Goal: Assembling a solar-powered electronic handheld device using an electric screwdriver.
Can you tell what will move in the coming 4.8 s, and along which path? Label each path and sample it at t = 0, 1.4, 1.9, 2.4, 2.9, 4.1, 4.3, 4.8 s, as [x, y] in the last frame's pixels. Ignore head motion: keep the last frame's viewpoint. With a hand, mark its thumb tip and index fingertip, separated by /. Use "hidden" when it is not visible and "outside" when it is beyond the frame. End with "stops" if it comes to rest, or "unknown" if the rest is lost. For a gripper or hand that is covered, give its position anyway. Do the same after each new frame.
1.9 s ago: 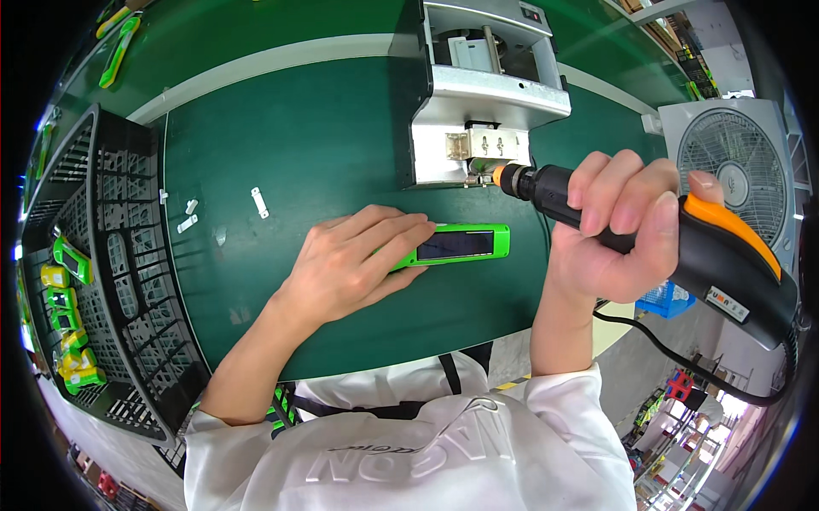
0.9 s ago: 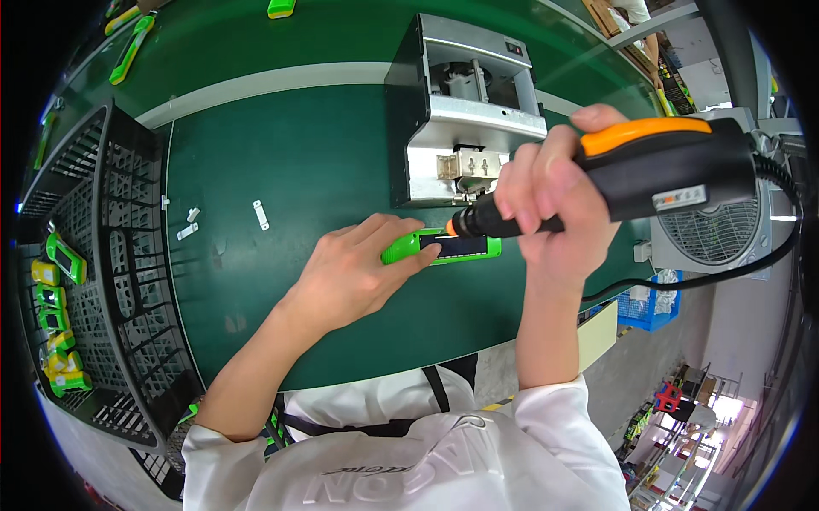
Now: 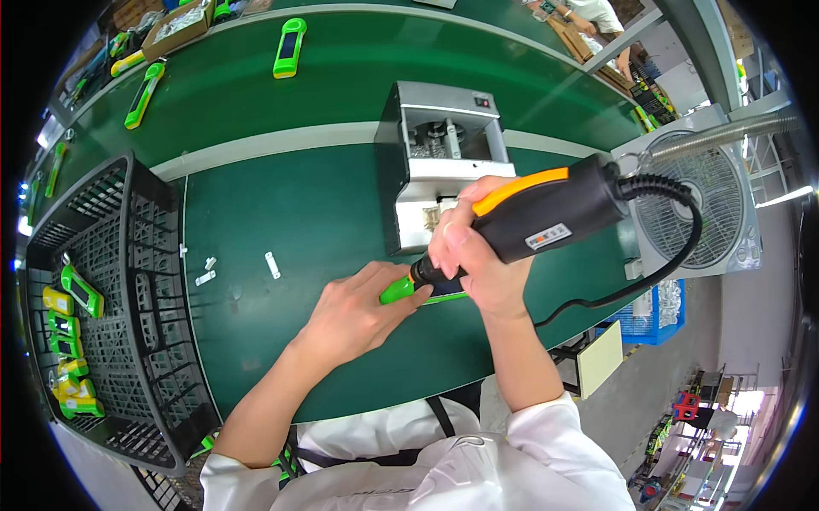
black and orange electric screwdriver: [525, 220] [612, 278] [602, 268] [617, 286] [627, 286] [626, 250] [601, 226] [588, 245]
green and yellow solar flashlight: [416, 287] [345, 434] [199, 482] [200, 457] hidden hidden hidden hidden
green and yellow solar flashlight: [289, 47] [289, 47] [289, 47] [289, 47] [289, 47] [162, 244] [370, 346] [387, 294]
left hand: [408, 307]/[428, 292] [338, 455]/[335, 434] [209, 500]/[188, 485] [202, 470]/[185, 460] [248, 410]/[244, 404] [253, 187]/[228, 142] [400, 350]/[440, 308] [424, 303]/[439, 265]
right hand: [451, 230]/[468, 191] [615, 270]/[620, 242] [601, 261]/[603, 239] [603, 281]/[616, 251] [607, 275]/[625, 256] [631, 235]/[639, 192] [621, 201]/[624, 159] [574, 215]/[603, 166]

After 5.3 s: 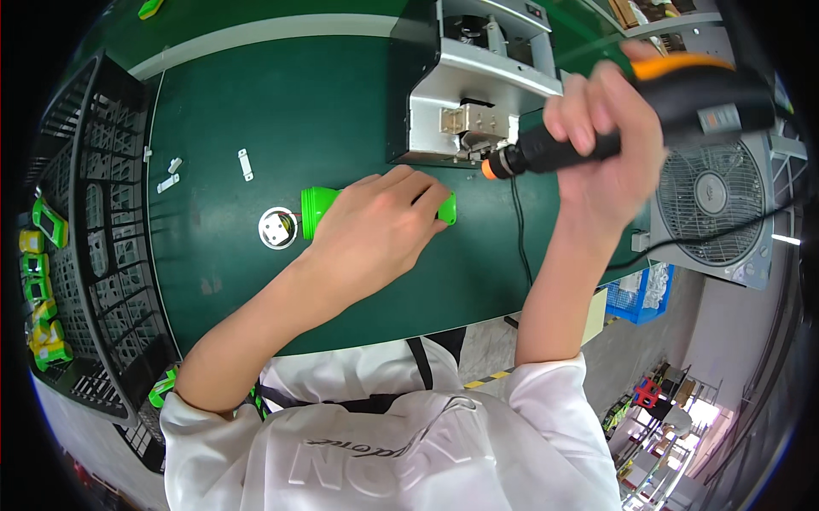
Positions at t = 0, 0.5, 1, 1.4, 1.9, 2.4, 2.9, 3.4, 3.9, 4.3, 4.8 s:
black and orange electric screwdriver: [633, 121] [620, 169] [604, 199] [594, 203] [659, 212] [634, 96] [634, 205] [611, 213] [597, 242] [633, 253] [659, 215]
green and yellow solar flashlight: [379, 211] [379, 213] [378, 213] [378, 210] [377, 209] [380, 208] [377, 209] [377, 210] [378, 209] [377, 209] [407, 206]
left hand: [439, 225]/[446, 192] [437, 225]/[436, 195] [434, 226]/[432, 196] [436, 224]/[433, 191] [434, 223]/[436, 194] [434, 223]/[445, 188] [435, 222]/[452, 191] [434, 223]/[451, 191] [437, 222]/[455, 188] [430, 227]/[450, 191] [406, 233]/[438, 197]
right hand: [617, 84]/[621, 38] [583, 147]/[595, 102] [533, 171]/[570, 153] [514, 177]/[549, 151] [655, 171]/[682, 139] [562, 51]/[577, 24] [598, 184]/[615, 134] [557, 196]/[584, 153] [509, 224]/[550, 199] [590, 245]/[629, 197] [634, 177]/[669, 141]

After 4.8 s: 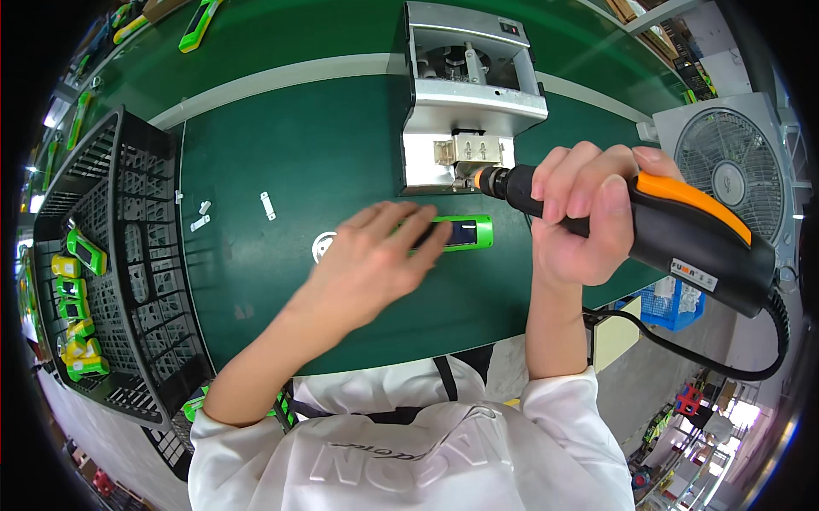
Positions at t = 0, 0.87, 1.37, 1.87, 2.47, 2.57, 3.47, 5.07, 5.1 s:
black and orange electric screwdriver: [640, 221] [602, 206] [581, 210] [575, 222] [576, 247] [575, 244] [617, 205] [562, 196] [560, 191]
green and yellow solar flashlight: [416, 235] [424, 224] [421, 227] [422, 225] [423, 224] [423, 223] [435, 233] [428, 238] [426, 234]
left hand: [418, 259]/[443, 224] [403, 246]/[425, 222] [404, 248]/[424, 221] unknown
right hand: [609, 186]/[643, 140] [561, 195]/[570, 115] [513, 197]/[536, 139] [520, 212]/[542, 149] [474, 231]/[521, 195] [471, 232]/[514, 202] [604, 157]/[624, 98] [454, 191]/[486, 171] [448, 195]/[485, 171]

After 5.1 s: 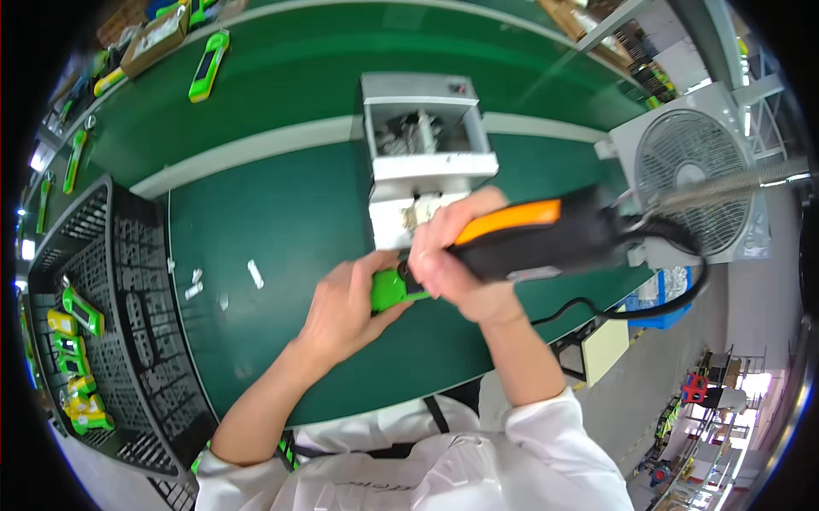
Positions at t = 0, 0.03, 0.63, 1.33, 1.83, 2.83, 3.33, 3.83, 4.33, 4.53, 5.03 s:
black and orange electric screwdriver: [518, 243] [517, 238] [592, 274] [593, 262] [590, 264] [631, 268] [614, 225] [598, 231] [550, 143] [578, 202] [561, 216]
green and yellow solar flashlight: [407, 285] [405, 281] [391, 299] outside [220, 474] hidden hidden hidden hidden hidden hidden
green and yellow solar flashlight: [209, 66] [209, 66] [209, 66] [209, 66] [209, 66] [230, 53] [112, 102] [371, 304] [375, 287] stops
left hand: [406, 296]/[392, 250] [404, 296]/[390, 250] [395, 321]/[382, 278] outside [222, 492]/[203, 476] [227, 79]/[215, 53] [127, 79]/[107, 88] [394, 320]/[434, 285] [421, 300]/[430, 263] [422, 300]/[426, 263] [420, 300]/[420, 264]
right hand: [422, 250]/[448, 229] [417, 254]/[447, 229] [516, 290]/[550, 235] [621, 250]/[621, 256] [592, 254]/[597, 218] [602, 258]/[617, 238] [612, 219]/[625, 174] [532, 207]/[561, 164] [502, 147]/[500, 108] [530, 198]/[535, 156] [502, 225]/[516, 185]

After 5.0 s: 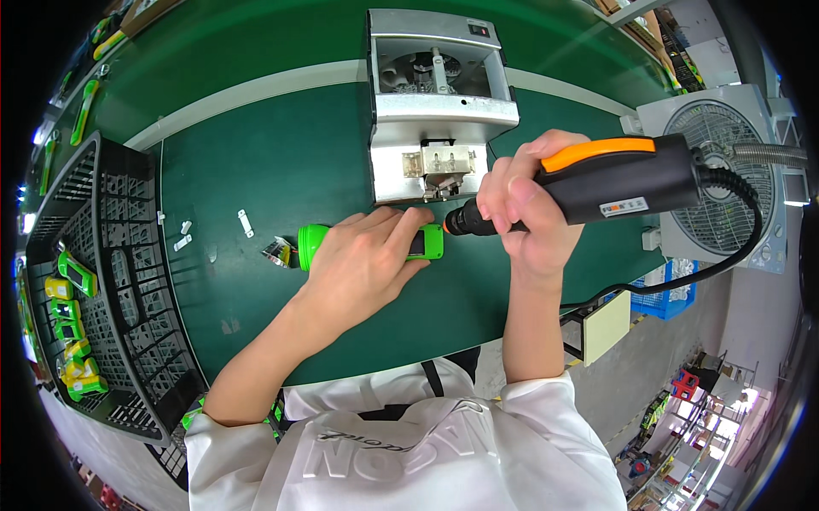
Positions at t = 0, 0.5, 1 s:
black and orange electric screwdriver: [582, 187] [543, 215] [591, 233]
right hand: [516, 188]/[535, 146] [465, 220]/[499, 198] [516, 221]/[549, 177]

